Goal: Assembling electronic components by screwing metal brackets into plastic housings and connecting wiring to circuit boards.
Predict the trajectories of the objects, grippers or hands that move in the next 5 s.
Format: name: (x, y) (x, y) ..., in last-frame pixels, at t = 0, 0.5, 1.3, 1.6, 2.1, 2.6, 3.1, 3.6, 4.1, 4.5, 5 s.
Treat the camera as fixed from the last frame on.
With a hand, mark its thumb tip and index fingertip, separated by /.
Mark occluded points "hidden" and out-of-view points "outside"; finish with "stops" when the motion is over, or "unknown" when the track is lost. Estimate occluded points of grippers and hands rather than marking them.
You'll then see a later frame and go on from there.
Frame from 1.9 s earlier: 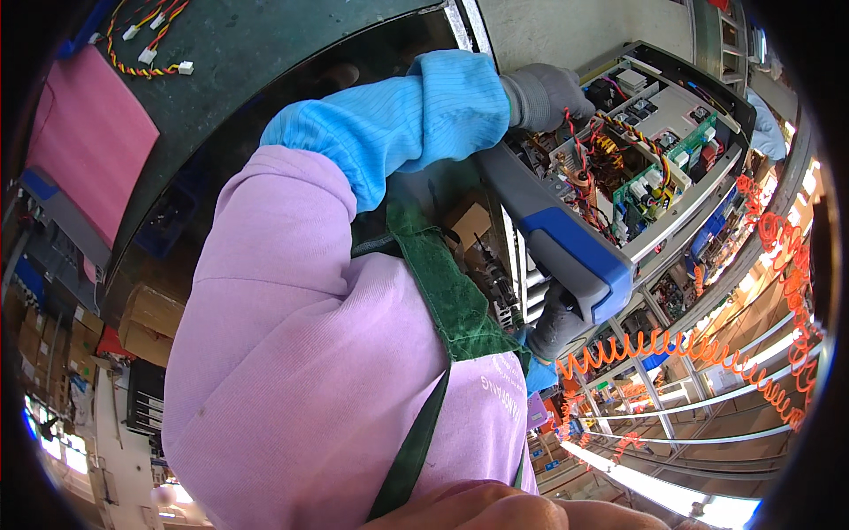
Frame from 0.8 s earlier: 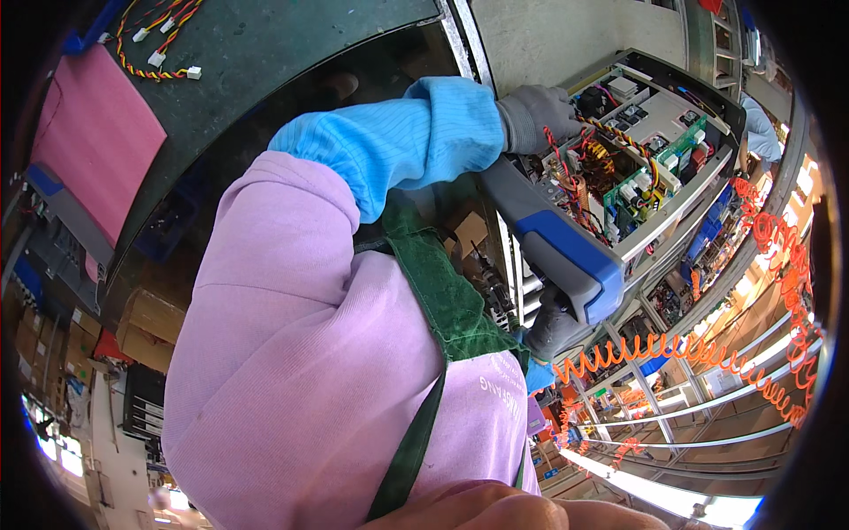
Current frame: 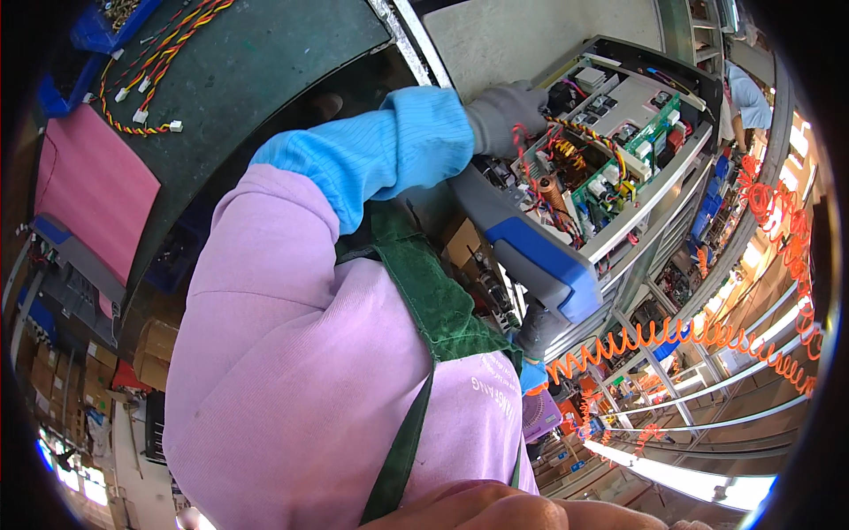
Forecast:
blue and gray plastic panel with two metal rails: (541, 256) (526, 262) (518, 262) (507, 262) (511, 246) (489, 274) (473, 296) (478, 294) (493, 299) (496, 294) (494, 287)
twisted colored wires with white connectors: hidden hidden hidden hidden (593, 292) (593, 292) (593, 292) (556, 302) (559, 302) (570, 304) (573, 293)
left hand: (528, 139)/(537, 121) (520, 144)/(527, 131) (520, 141)/(528, 118) (526, 118)/(518, 95) (483, 238)/(514, 189) (450, 269)/(495, 235) (439, 271)/(479, 251) (435, 275)/(481, 246) (436, 280)/(499, 243) (512, 228)/(521, 201) (523, 216)/(530, 196)
right hand: (550, 285)/(571, 277) (549, 282)/(564, 273) (539, 277)/(553, 267) (528, 279)/(549, 265) (506, 265)/(545, 253) (486, 295)/(523, 265) (532, 276)/(555, 254) (525, 263)/(535, 257) (529, 252)/(541, 249) (541, 250)/(555, 241) (540, 235)/(557, 222)

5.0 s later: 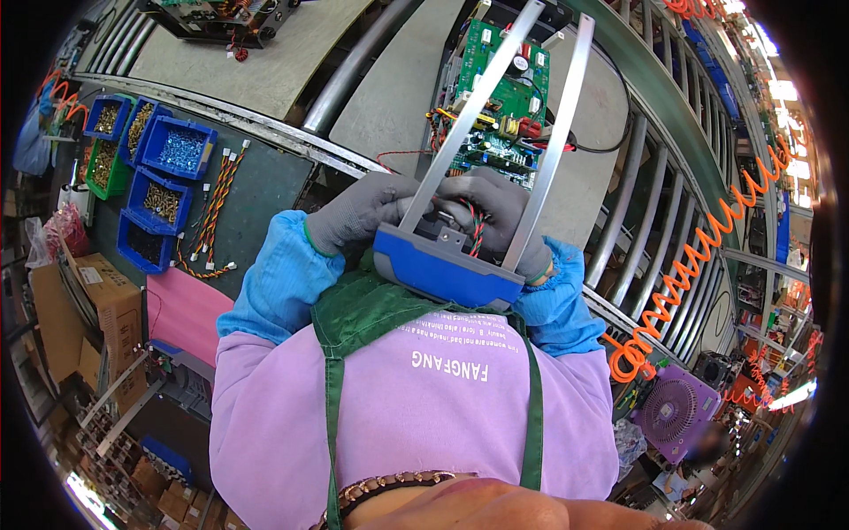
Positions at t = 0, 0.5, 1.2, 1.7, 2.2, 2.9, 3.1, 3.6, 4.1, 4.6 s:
blue and gray plastic panel with two metal rails: (447, 273) (449, 269) (458, 276) (459, 270) (461, 274) (471, 285) (472, 285) (482, 282) (497, 279) (500, 274)
twisted colored wires with white connectors: (475, 228) (480, 223) (492, 223) (489, 218) (486, 221) (493, 226) (495, 227) (505, 226) (520, 220) (520, 216)
left hand: (423, 207)/(438, 192) (386, 250)/(413, 215) (414, 274)/(417, 236) (414, 268)/(416, 230) (419, 273)/(419, 233) (429, 283)/(432, 240) (432, 279)/(435, 239) (441, 285)/(437, 242) (445, 286)/(447, 241) (446, 284)/(448, 239)
right hand: (448, 211)/(446, 191) (461, 202)/(464, 192) (488, 187)/(489, 172) (492, 201)/(483, 177) (496, 209)/(490, 181) (496, 238)/(491, 217) (491, 243)/(487, 224) (504, 226)/(505, 209) (525, 215)/(520, 200) (518, 215)/(523, 197)

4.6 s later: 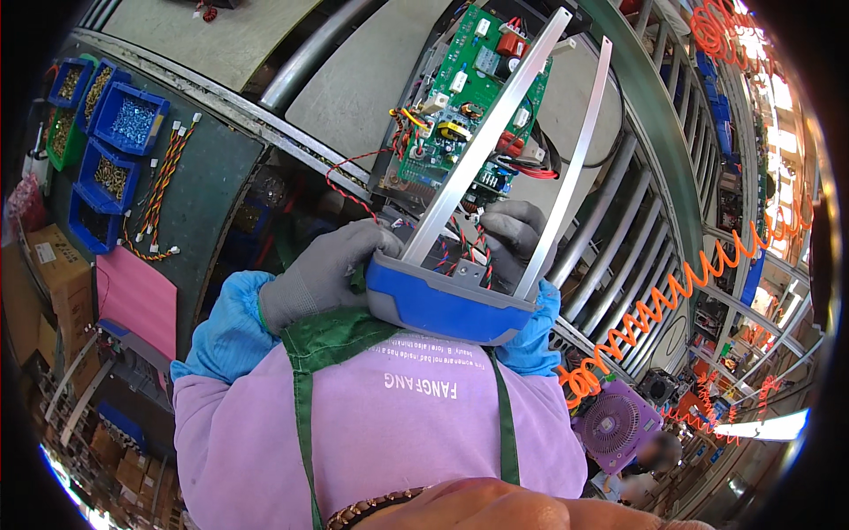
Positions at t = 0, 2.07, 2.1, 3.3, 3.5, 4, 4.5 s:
blue and gray plastic panel with two metal rails: (448, 301) (444, 302) (444, 301) (437, 289) (439, 282) (431, 289) (429, 286)
twisted colored wires with white connectors: (480, 248) (489, 253) (489, 253) (475, 233) (469, 228) (456, 232) (453, 231)
left hand: (389, 303)/(397, 255) (368, 290)/(393, 243) (367, 292)/(394, 242) (376, 289)/(384, 237) (378, 289)/(383, 234) (373, 288)/(379, 238) (372, 289)/(375, 237)
right hand: (479, 237)/(488, 220) (472, 229)/(481, 221) (472, 228)/(481, 221) (467, 226)/(465, 199) (467, 220)/(465, 198) (460, 235)/(460, 209) (449, 257)/(443, 236)

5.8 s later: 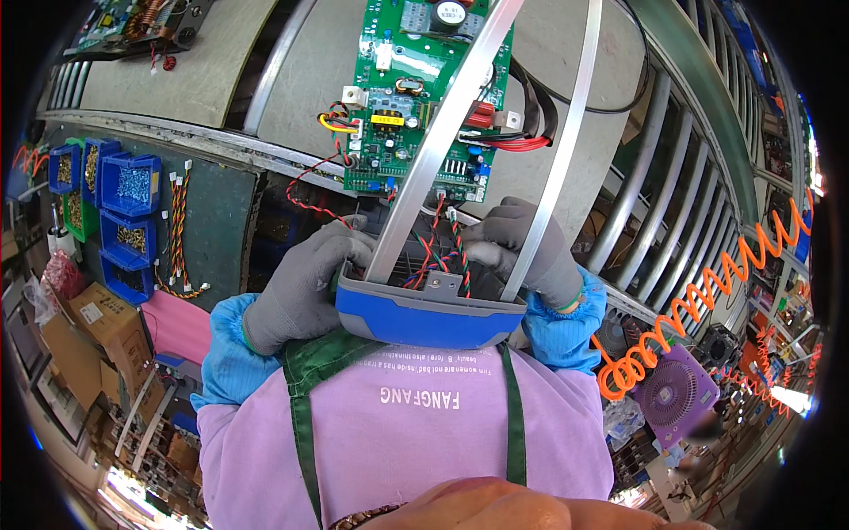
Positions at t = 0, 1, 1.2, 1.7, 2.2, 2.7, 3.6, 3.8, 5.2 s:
blue and gray plastic panel with two metal rails: (428, 313) (433, 303) (437, 304) (438, 302) (444, 297) (452, 295) (443, 291) (446, 298) (440, 292)
twisted colored wires with white connectors: (454, 242) (466, 242) (467, 244) (467, 233) (474, 233) (486, 230) (476, 224) (480, 231) (474, 224)
left hand: (378, 308)/(371, 268) (388, 304)/(377, 257) (389, 307)/(379, 258) (391, 314)/(384, 251) (388, 306)/(387, 252) (393, 312)/(391, 253) (390, 309)/(387, 244) (389, 312)/(385, 252) (387, 307)/(382, 244)
right hand: (469, 255)/(471, 233) (445, 267)/(438, 247) (466, 280)/(470, 260) (491, 244)/(485, 218) (493, 238)/(490, 210) (498, 218)/(498, 203) (488, 210)/(491, 192) (478, 213)/(491, 190) (450, 196)/(470, 137)

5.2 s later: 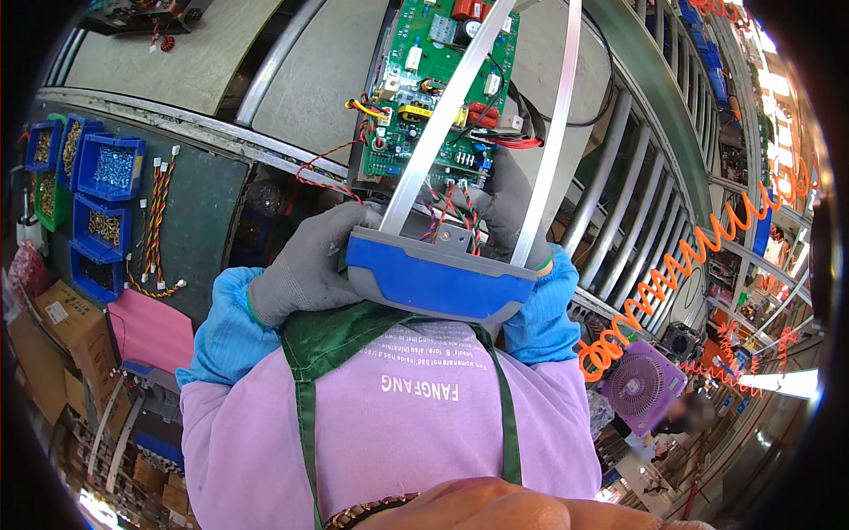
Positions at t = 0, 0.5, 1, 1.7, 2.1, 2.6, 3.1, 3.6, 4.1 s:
blue and gray plastic panel with two metal rails: (440, 277) (435, 276) (423, 271) (434, 277) stops
twisted colored wires with white connectors: (468, 216) (466, 215) (451, 209) (458, 216) (456, 219) (466, 221) (477, 219) (471, 212) (471, 213)
right hand: (450, 189)/(467, 139) (469, 222)/(478, 193) (417, 169)/(433, 132) (497, 224)/(497, 204) (471, 222)/(461, 202) (431, 232)/(418, 208) (489, 203)/(491, 183) (488, 188)/(492, 177) (483, 197)/(483, 183)

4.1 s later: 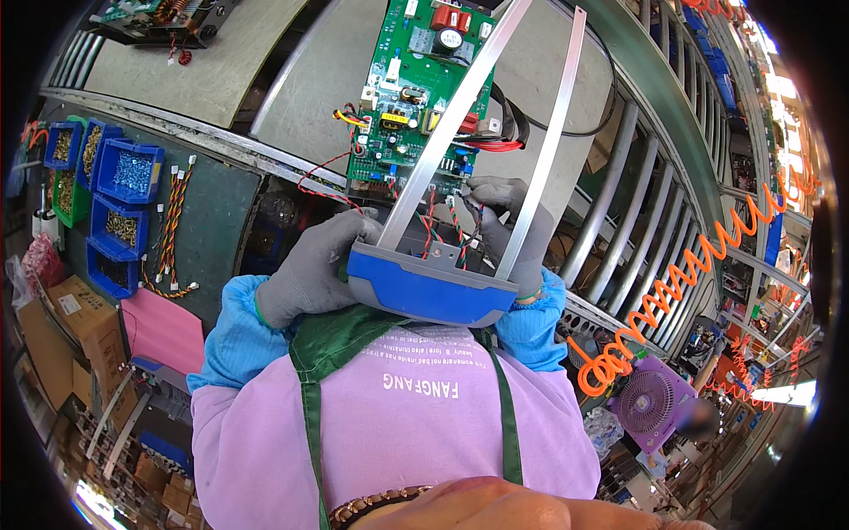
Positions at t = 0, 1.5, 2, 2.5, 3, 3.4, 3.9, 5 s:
blue and gray plastic panel with two metal rails: (431, 285) (429, 284) (428, 285) (432, 282) (438, 275) (429, 276) (425, 272) (438, 262)
left hand: (387, 296)/(384, 238) (384, 287)/(383, 241) (385, 293)/(384, 241) (390, 293)/(385, 237) (394, 292)/(387, 235) (390, 294)/(382, 235) (384, 292)/(374, 231) (380, 279)/(377, 234)
right hand: (480, 209)/(478, 195) (463, 189)/(468, 162) (475, 239)/(470, 233) (463, 220)/(456, 188) (488, 207)/(498, 186) (499, 255)/(492, 236) (542, 243)/(519, 264) (470, 189)/(473, 165)

